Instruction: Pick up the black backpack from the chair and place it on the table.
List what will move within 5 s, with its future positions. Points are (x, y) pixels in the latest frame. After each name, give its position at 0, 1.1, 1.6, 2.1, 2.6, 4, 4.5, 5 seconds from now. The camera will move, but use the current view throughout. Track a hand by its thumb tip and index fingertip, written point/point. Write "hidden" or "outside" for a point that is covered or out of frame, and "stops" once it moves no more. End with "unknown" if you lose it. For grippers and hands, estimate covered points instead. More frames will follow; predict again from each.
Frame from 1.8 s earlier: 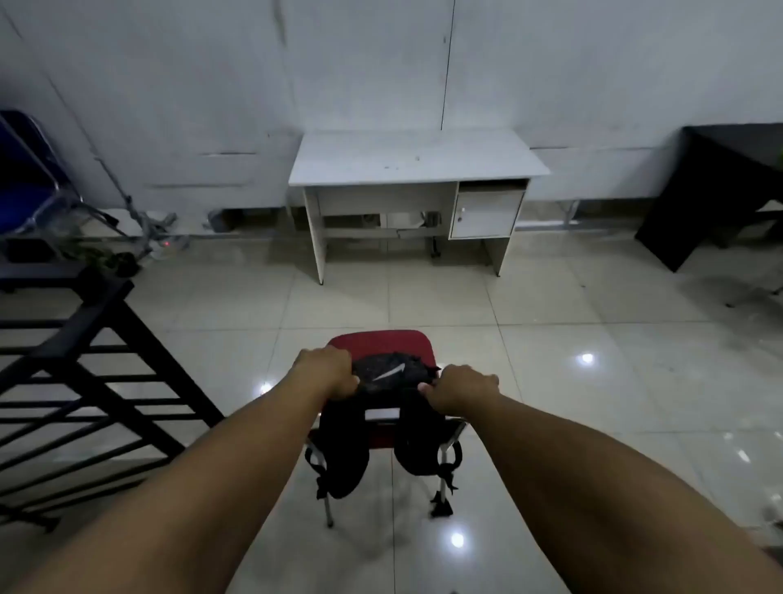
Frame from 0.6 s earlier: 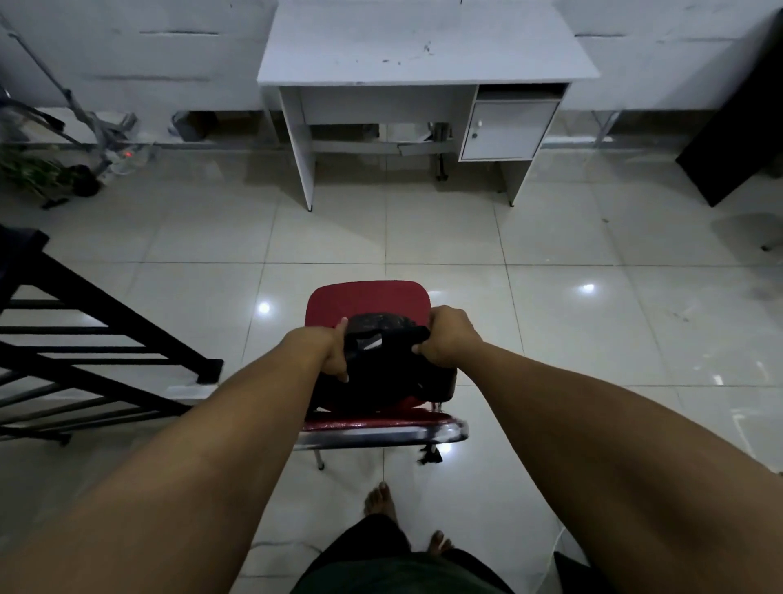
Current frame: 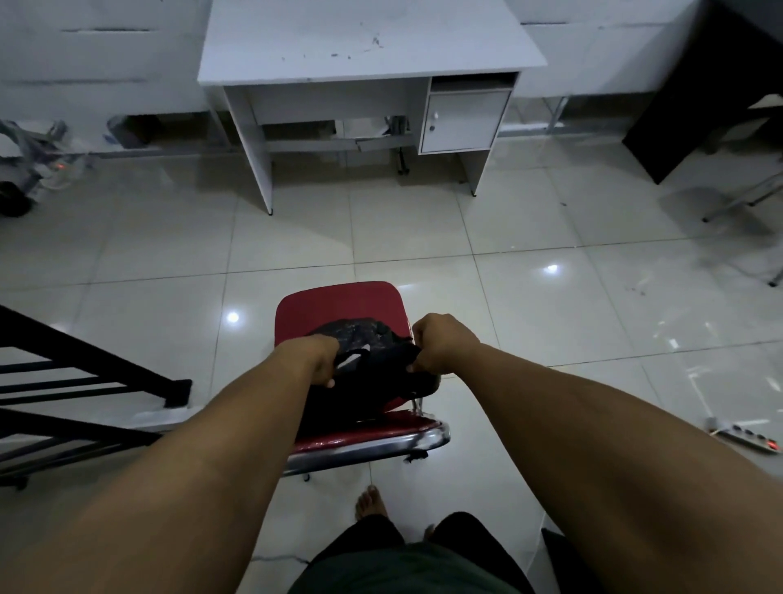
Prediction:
black backpack: (363, 371) (543, 295) (599, 211) (567, 155) (565, 76) outside outside outside
left hand: (330, 383)/(328, 363) (594, 160)/(589, 164) (589, 171)/(568, 108) (599, 86)/(587, 72) outside outside outside outside
right hand: (412, 370)/(423, 353) (608, 205)/(599, 203) (734, 106)/(710, 78) (678, 57)/(666, 28) outside outside outside outside

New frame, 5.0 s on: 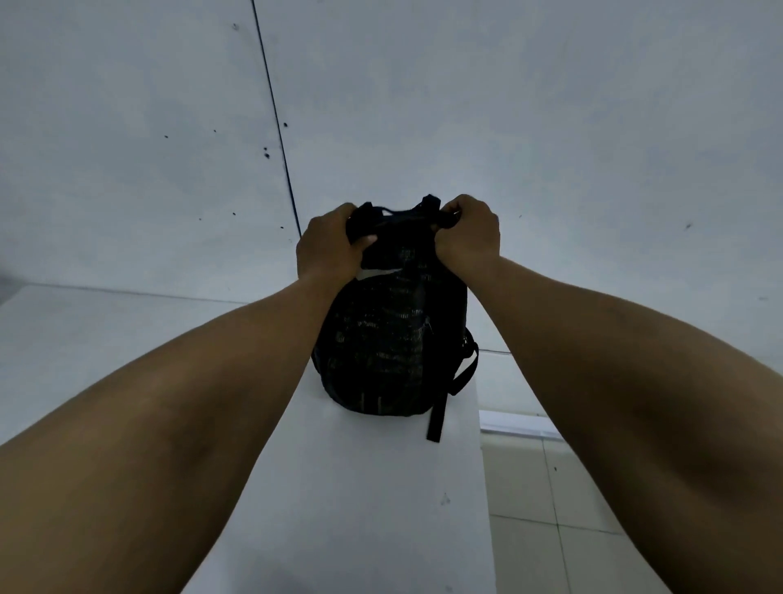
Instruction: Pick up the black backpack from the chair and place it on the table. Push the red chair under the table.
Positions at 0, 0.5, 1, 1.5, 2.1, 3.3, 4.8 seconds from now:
left hand: (373, 233)/(362, 220) (382, 214)/(367, 209) (366, 229)/(363, 209) (322, 317)/(320, 288) outside/(176, 551) unknown
right hand: (445, 232)/(441, 217) (436, 203)/(433, 206) (437, 215)/(448, 209) (376, 318)/(395, 323) outside unknown

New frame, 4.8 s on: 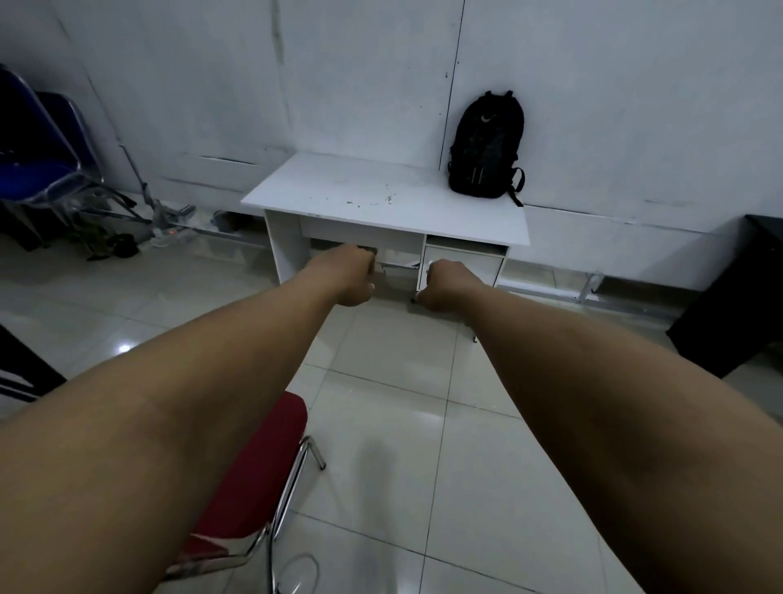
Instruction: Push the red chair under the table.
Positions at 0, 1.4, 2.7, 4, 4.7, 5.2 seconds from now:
red chair with chrome frame: (251, 478) (251, 478) (251, 478) (51, 485) (78, 456) (125, 392)
left hand: (372, 284)/(368, 271) (118, 423)/(132, 400) outside outside/(11, 520) (12, 506)/(48, 488) (66, 422)/(94, 413)
right hand: (425, 295)/(431, 288) (216, 431)/(223, 435) (66, 523)/(84, 519) (62, 564)/(72, 544) (96, 528)/(96, 518) (140, 440)/(138, 436)

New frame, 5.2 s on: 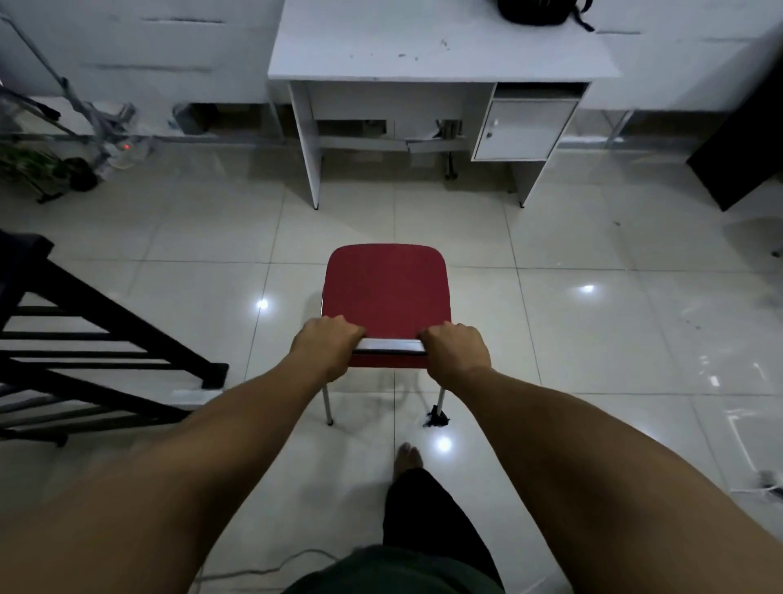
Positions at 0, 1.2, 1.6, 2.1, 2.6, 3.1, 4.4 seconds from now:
red chair with chrome frame: (387, 309) (390, 245) (390, 249) (390, 232) (394, 203) (398, 168) (409, 152)
left hand: (345, 353)/(361, 337) (361, 226)/(373, 212) (354, 240)/(371, 234) (353, 210)/(367, 202) (368, 164)/(378, 159) (387, 110)/(394, 104) (390, 61)/(397, 56)
right hand: (434, 349)/(424, 346) (429, 224)/(420, 218) (436, 242)/(421, 237) (428, 213)/(415, 209) (434, 164)/(421, 162) (445, 100)/(436, 103) (441, 58)/(430, 56)

